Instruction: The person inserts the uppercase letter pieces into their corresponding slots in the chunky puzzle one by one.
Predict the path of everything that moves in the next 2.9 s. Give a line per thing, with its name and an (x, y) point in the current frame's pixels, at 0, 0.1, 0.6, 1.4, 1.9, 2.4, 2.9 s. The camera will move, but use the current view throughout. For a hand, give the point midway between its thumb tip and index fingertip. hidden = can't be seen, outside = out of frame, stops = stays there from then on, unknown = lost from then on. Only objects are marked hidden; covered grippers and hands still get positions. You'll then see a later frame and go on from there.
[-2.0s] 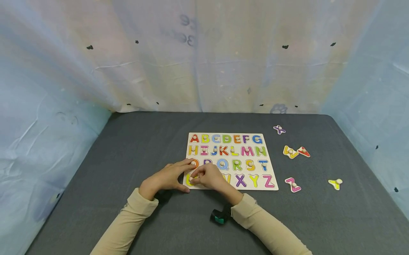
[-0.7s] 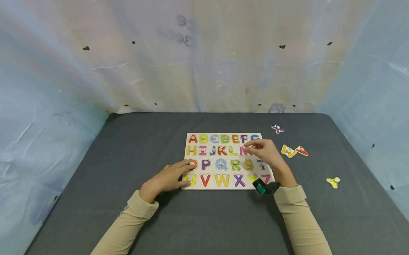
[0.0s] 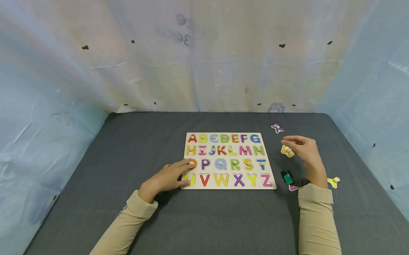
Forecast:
red letter V puzzle piece: hidden hidden (301, 151) (300, 150) (301, 153) (296, 147) (278, 144)
right hand: (280, 140) (284, 141) (297, 143) (299, 148) (298, 151) (293, 145) (279, 142)

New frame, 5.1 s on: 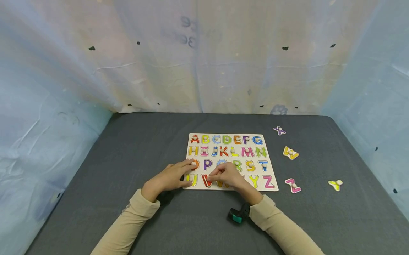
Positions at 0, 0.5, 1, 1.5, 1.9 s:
right hand: (206, 179) (204, 180) (203, 180) (209, 173) (229, 157)

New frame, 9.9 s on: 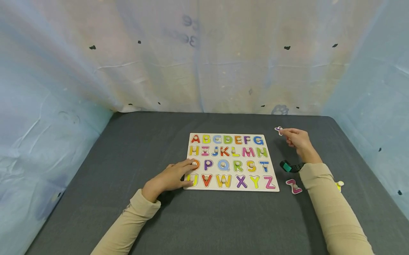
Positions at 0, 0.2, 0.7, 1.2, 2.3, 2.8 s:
purple letter X puzzle piece: (280, 130) (280, 131) (280, 130) (280, 130) (276, 132) (271, 134)
right hand: (279, 131) (279, 130) (281, 129) (281, 129) (276, 129) (271, 132)

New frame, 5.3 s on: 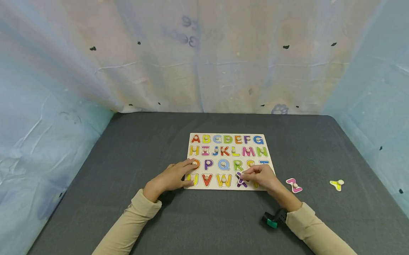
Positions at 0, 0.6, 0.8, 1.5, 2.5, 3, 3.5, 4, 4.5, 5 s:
yellow letter Y puzzle piece: (337, 184) (337, 184) (337, 184) hidden (337, 185) (331, 181) (326, 176) (305, 164) (282, 160) (260, 173)
right hand: (240, 177) (239, 182) (244, 178) (299, 162) (337, 182) unknown

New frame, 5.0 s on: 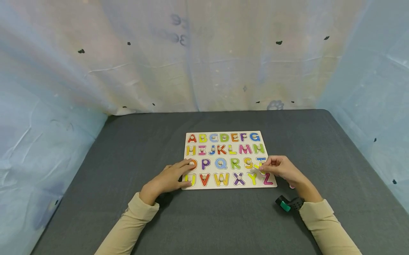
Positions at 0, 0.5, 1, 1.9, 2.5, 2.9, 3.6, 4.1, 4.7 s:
yellow letter Y puzzle piece: (257, 171) (250, 174) (250, 175) (252, 175) stops
right hand: (260, 171) (256, 178) (252, 179) (254, 178) (258, 185) (253, 179) (251, 180) (267, 174) (292, 183)

